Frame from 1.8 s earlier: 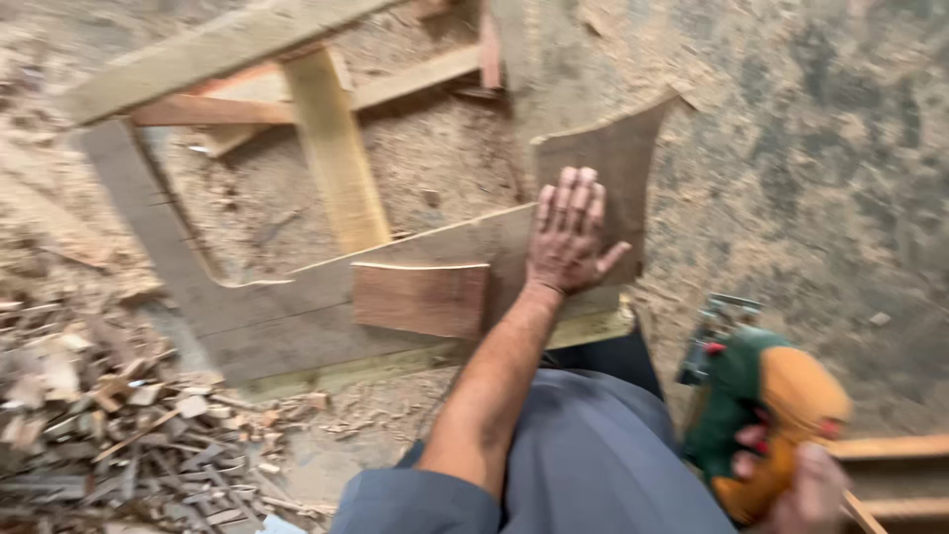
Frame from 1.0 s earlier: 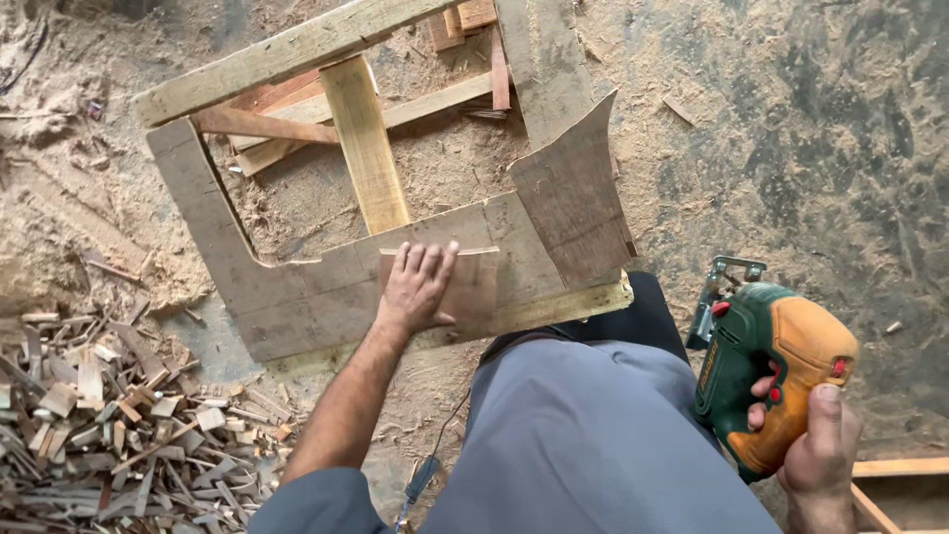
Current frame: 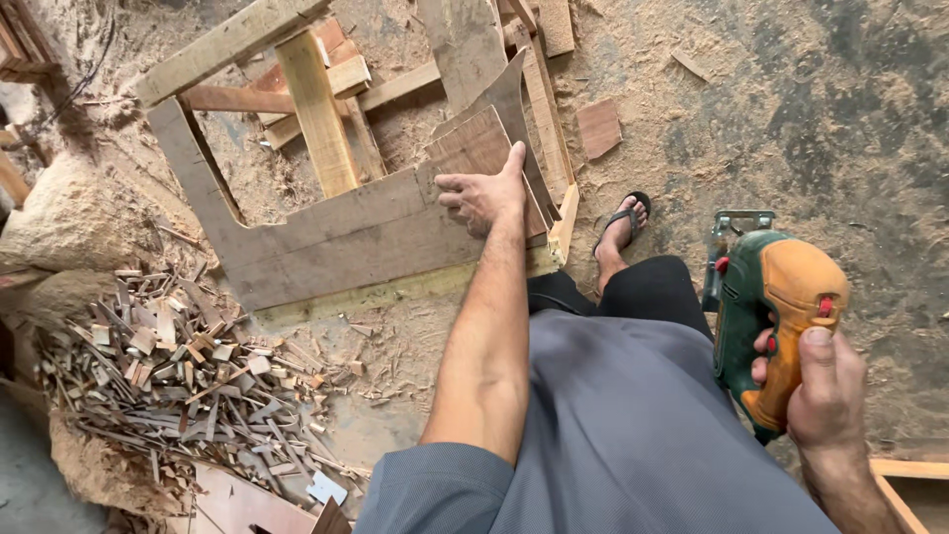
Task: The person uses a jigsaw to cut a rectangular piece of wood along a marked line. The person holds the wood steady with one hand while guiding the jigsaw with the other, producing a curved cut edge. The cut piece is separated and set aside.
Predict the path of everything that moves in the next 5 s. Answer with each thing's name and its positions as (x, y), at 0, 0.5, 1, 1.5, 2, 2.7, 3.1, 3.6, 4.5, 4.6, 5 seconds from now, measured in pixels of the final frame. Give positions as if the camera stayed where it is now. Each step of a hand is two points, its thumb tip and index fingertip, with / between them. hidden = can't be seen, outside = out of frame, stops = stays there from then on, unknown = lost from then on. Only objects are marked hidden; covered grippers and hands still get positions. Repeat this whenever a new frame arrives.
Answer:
green and orange jigsaw: (774, 319) (766, 304) (752, 300) (732, 293) (736, 287) (737, 283) (739, 280) (737, 281) (716, 281) stops
small reddish plywood template: (486, 175) (487, 169) (475, 185) (444, 197) (469, 175) (494, 169) (493, 169) (493, 170) (482, 172) stops
left hand: (522, 148)/(430, 182) (543, 184)/(448, 185) (538, 217)/(449, 204) (484, 245)/(448, 211) (472, 224)/(479, 205) (482, 222)/(478, 194) (494, 217)/(461, 205) (527, 205)/(451, 196) (530, 205)/(449, 195) stops
right hand: (821, 325)/(777, 317) (808, 308)/(769, 304) (793, 304)/(763, 297) (771, 295)/(746, 288) (774, 292)/(748, 283) (771, 289)/(748, 282) (773, 285)/(749, 279) (771, 281)/(749, 278) (747, 281)/(731, 279) (745, 284)/(729, 282) (745, 285)/(729, 287)

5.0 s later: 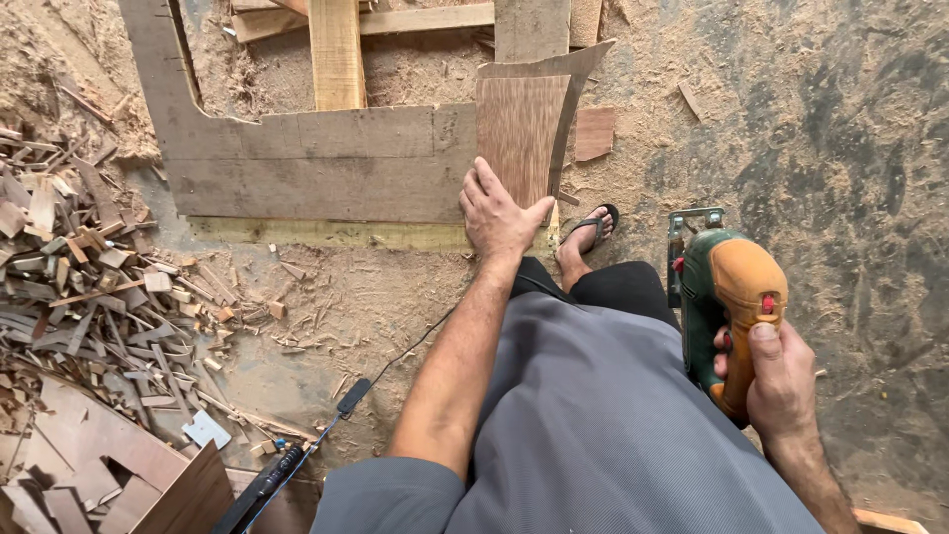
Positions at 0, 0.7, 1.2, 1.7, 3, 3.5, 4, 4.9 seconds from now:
green and orange jigsaw: (727, 311) (724, 306) (722, 303) (738, 295) (701, 281) (706, 323) (760, 353) (739, 330)
small reddish plywood template: (517, 144) (518, 146) (516, 150) (527, 143) (510, 177) (524, 180) (562, 161) (532, 155)
left hand: (551, 201)/(476, 158) (549, 206)/(475, 161) (549, 210)/(474, 164) (525, 229)/(471, 185) (500, 244)/(478, 237) (501, 242)/(484, 240) (552, 214)/(531, 186) (545, 225)/(543, 194)
right hand: (765, 323)/(731, 321) (760, 316)/(728, 312) (758, 313)/(726, 313) (779, 306)/(745, 296) (744, 275)/(722, 258) (753, 324)/(719, 311) (801, 370)/(759, 354) (774, 349)/(736, 335)

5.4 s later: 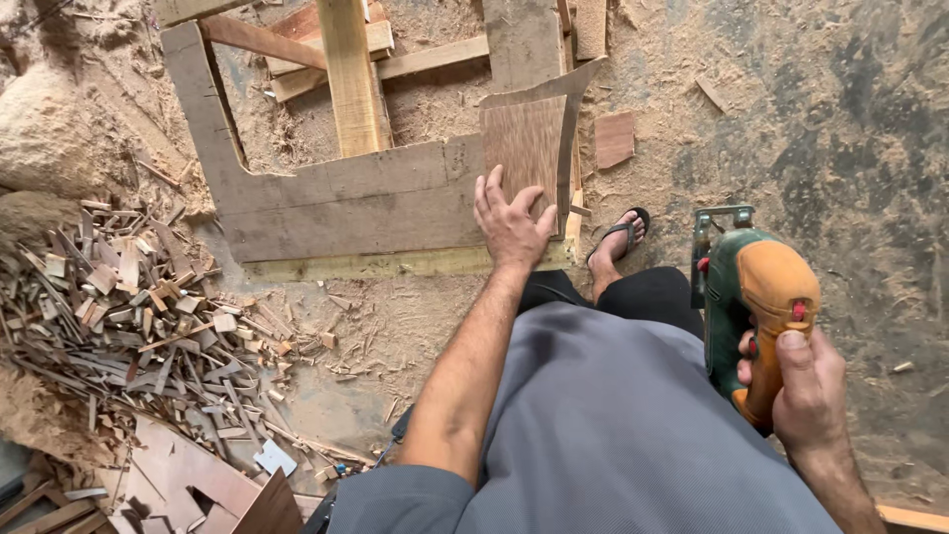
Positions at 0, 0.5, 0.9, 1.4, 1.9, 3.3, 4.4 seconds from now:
green and orange jigsaw: (756, 314) (743, 312) (732, 302) (735, 301) (729, 277) (666, 284) (647, 254)
small reddish plywood template: (523, 163) (522, 171) (524, 168) (525, 167) (510, 158) (410, 195) (410, 195)
dark curved plywood piece: (568, 133) (568, 133) (568, 133) (568, 133) (568, 133) (597, 158) (600, 140)
left hand: (554, 210)/(537, 192) (560, 211)/(518, 184) (563, 208)/(519, 181) (566, 210)/(519, 185) (558, 225)/(512, 198) (611, 132)/(564, 79) (602, 124)/(558, 82)
right hand: (793, 330)/(756, 318) (779, 323)/(747, 315) (767, 315)/(737, 307) (780, 306)/(750, 297) (776, 266)/(750, 258) (678, 336)/(662, 336) (652, 304)/(646, 308)

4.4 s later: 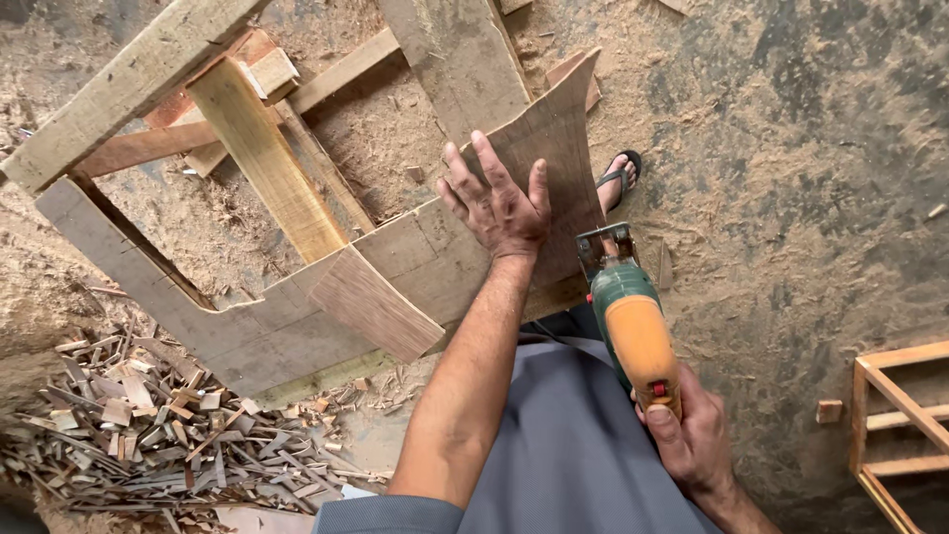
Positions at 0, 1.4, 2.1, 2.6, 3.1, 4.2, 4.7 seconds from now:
green and orange jigsaw: (633, 323) (631, 320) (630, 307) (628, 313) (628, 305) (626, 290) (626, 276)
right hand: (652, 403)/(646, 378) (663, 389)/(643, 379) (659, 377)/(640, 373) (659, 381)/(640, 380) (661, 373)/(639, 370) (663, 352)/(636, 356) (661, 336)/(636, 347)

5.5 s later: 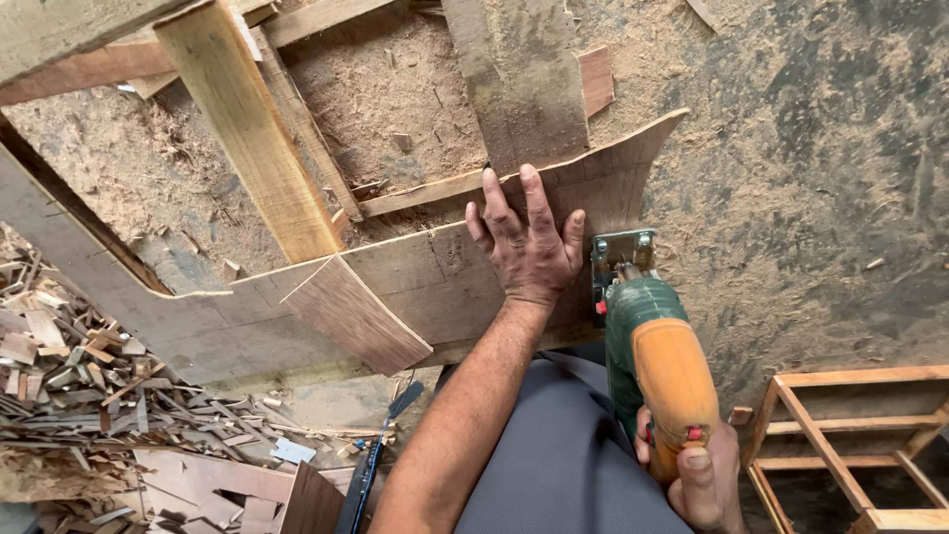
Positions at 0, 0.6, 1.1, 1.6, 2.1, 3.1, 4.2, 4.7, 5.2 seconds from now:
green and orange jigsaw: (660, 349) (662, 342) (661, 339) (664, 333) (666, 332) (669, 322) (675, 306) (679, 297) (684, 291)
right hand: (694, 436)/(649, 413) (703, 435)/(651, 410) (702, 431)/(651, 403) (709, 430)/(653, 395) (711, 420)/(654, 394) (724, 414)/(659, 381) (727, 392)/(665, 370) (734, 382)/(669, 360) (739, 374)/(675, 352)

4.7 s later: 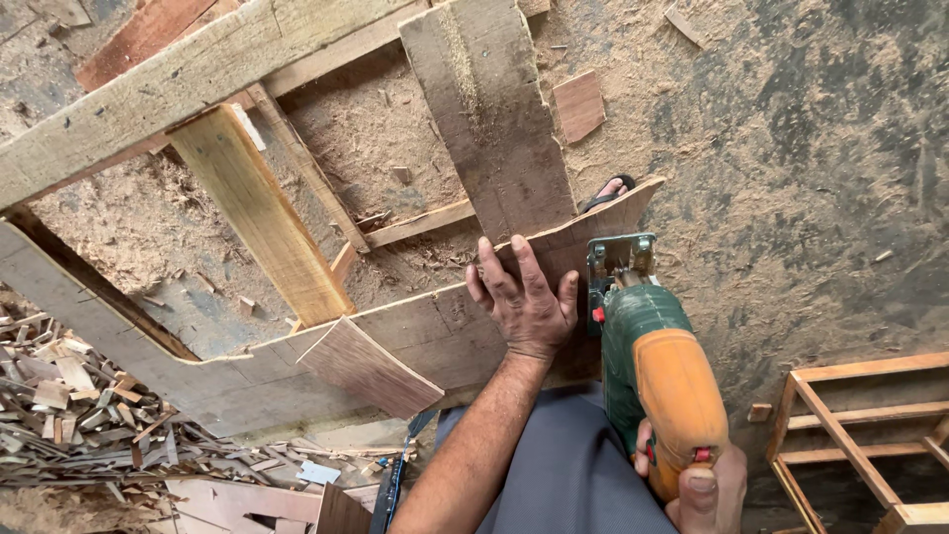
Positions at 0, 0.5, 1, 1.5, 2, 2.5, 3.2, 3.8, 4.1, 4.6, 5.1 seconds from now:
green and orange jigsaw: (663, 360) (668, 355) (666, 354) (663, 351) (663, 350) (671, 347) (676, 348) (677, 341) (675, 345) (680, 351) (687, 371)
left hand: (572, 274)/(518, 240) (573, 273)/(519, 239) (576, 270)/(521, 238) (575, 272)/(519, 240) (576, 275)/(521, 242) (580, 275)/(525, 242) (585, 275)/(531, 241) (587, 273)/(534, 241) (590, 271)/(536, 239) (598, 262)/(544, 231) (598, 261)/(547, 231)
right hand: (710, 458)/(659, 414) (715, 451)/(665, 405) (715, 461)/(657, 407) (708, 458)/(654, 414) (706, 446)/(657, 410) (715, 435)/(667, 399) (728, 443)/(681, 388) (732, 444)/(677, 381) (731, 430)/(675, 374) (750, 402)/(687, 359) (777, 408)/(698, 355)

